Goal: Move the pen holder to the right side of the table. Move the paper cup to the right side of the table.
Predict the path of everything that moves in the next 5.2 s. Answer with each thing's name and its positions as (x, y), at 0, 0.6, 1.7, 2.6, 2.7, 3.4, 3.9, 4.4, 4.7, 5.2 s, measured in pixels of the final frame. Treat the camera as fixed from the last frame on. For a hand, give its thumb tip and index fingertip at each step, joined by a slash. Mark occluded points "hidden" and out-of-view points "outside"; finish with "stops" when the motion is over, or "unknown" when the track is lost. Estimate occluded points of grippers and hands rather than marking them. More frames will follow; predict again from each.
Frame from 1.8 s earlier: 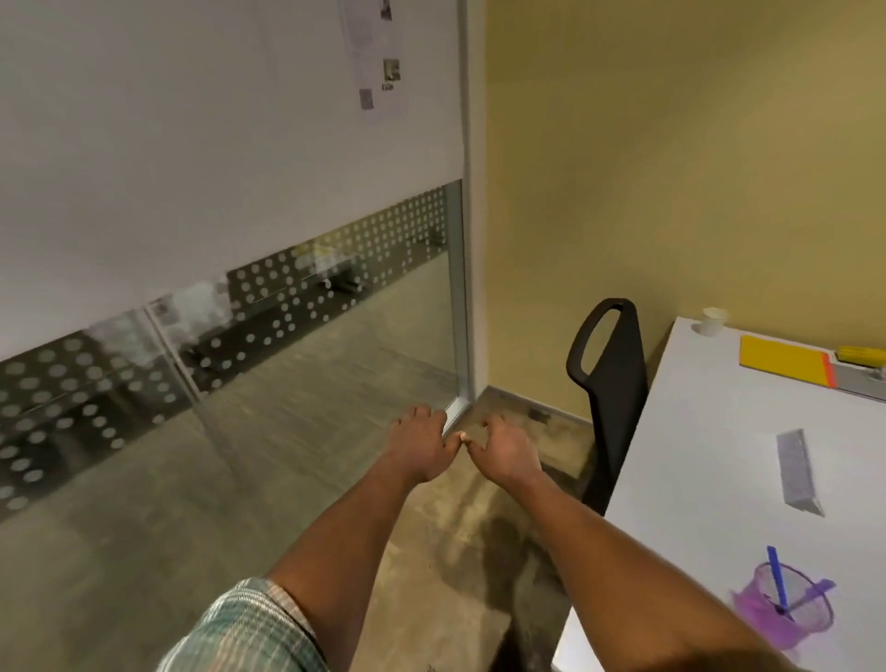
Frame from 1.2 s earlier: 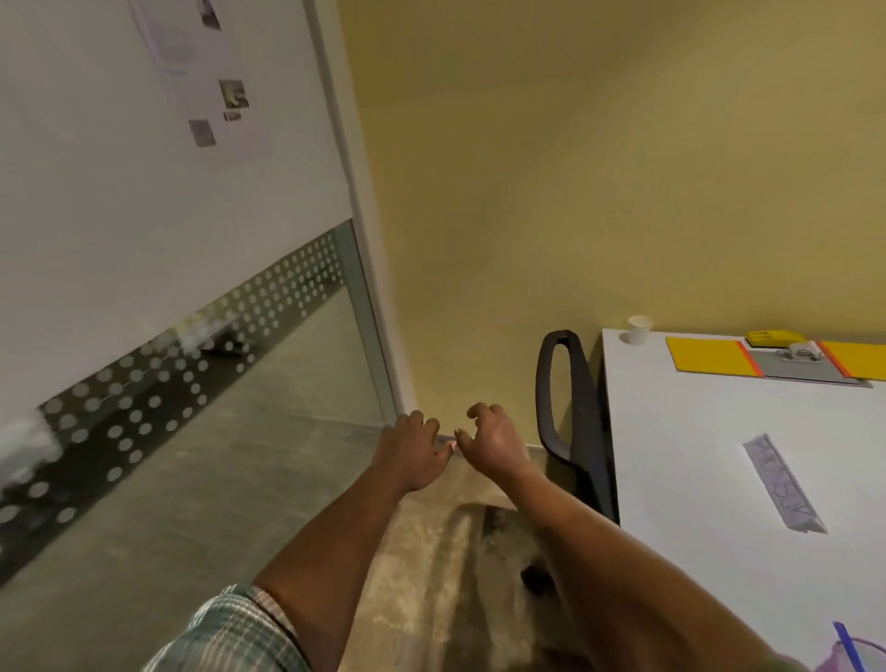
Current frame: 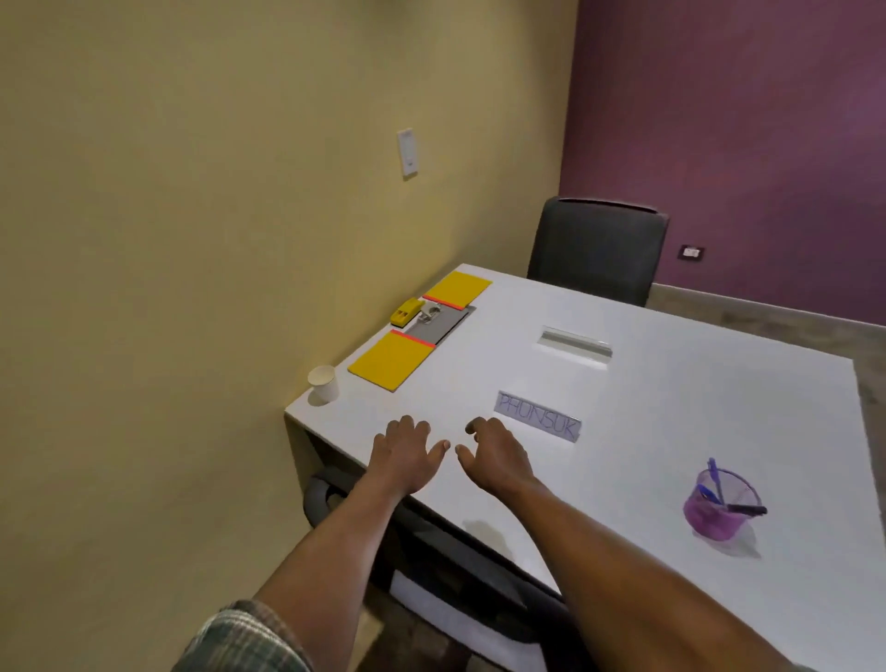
purple mesh pen holder with pens: (720, 506) (720, 506) (620, 465) (448, 356) (447, 344) (439, 320) stops
white paper cup: (323, 381) (323, 381) (323, 381) (323, 381) (323, 381) (323, 381) (323, 381) (330, 381) (366, 381) (453, 392)
white paper cup: (325, 389) (325, 389) (325, 389) (325, 389) (325, 389) (325, 389) (325, 389) (332, 388) (357, 387) (442, 394)
left hand: (450, 441)/(432, 428) (560, 476)/(542, 463) (496, 452)/(488, 444) (388, 422)/(386, 401) (388, 424)/(386, 403) (390, 427)/(387, 403) (390, 427)/(387, 403) (387, 426)/(386, 399) (387, 422)/(381, 420) (401, 413)/(392, 403)
right hand: (464, 444)/(477, 429) (609, 473)/(626, 459) (615, 467)/(618, 470) (442, 357)/(445, 357) (439, 346)/(441, 346) (431, 321)/(435, 319) (406, 315)/(415, 311) (338, 376)/(346, 374) (372, 378)/(379, 378) (461, 393)/(465, 396)

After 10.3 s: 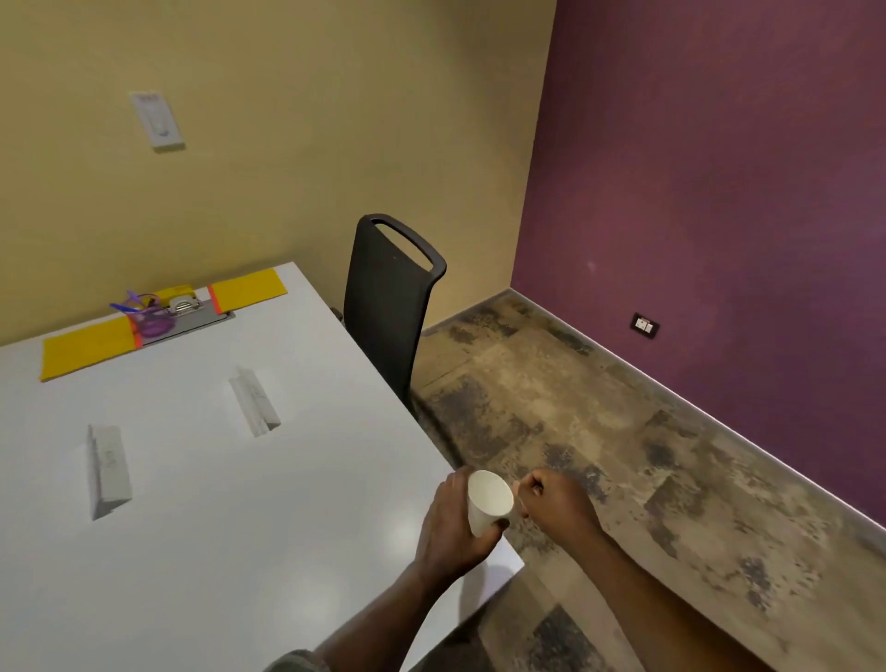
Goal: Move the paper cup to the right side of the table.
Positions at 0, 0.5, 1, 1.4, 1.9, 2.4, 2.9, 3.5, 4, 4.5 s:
white paper cup: (487, 500) (547, 441) (508, 364) (448, 340) (391, 333) (352, 319) (321, 325) (293, 320) (290, 317) (292, 311)
left hand: (508, 522)/(482, 475) (571, 455)/(535, 416) (527, 372)/(494, 349) (469, 339)/(436, 326) (412, 333)/(363, 335) (385, 376)/(354, 389) (368, 398)/(331, 407) (377, 411)/(336, 415) stops
right hand: (521, 486)/(524, 503) (568, 421)/(573, 434) (520, 347)/(529, 356) (450, 326)/(457, 329) (388, 315)/(393, 316) (347, 302)/(350, 304) (319, 311)/(323, 310) (297, 308)/(302, 309) (295, 305)/(299, 308) (296, 299)/(308, 304)

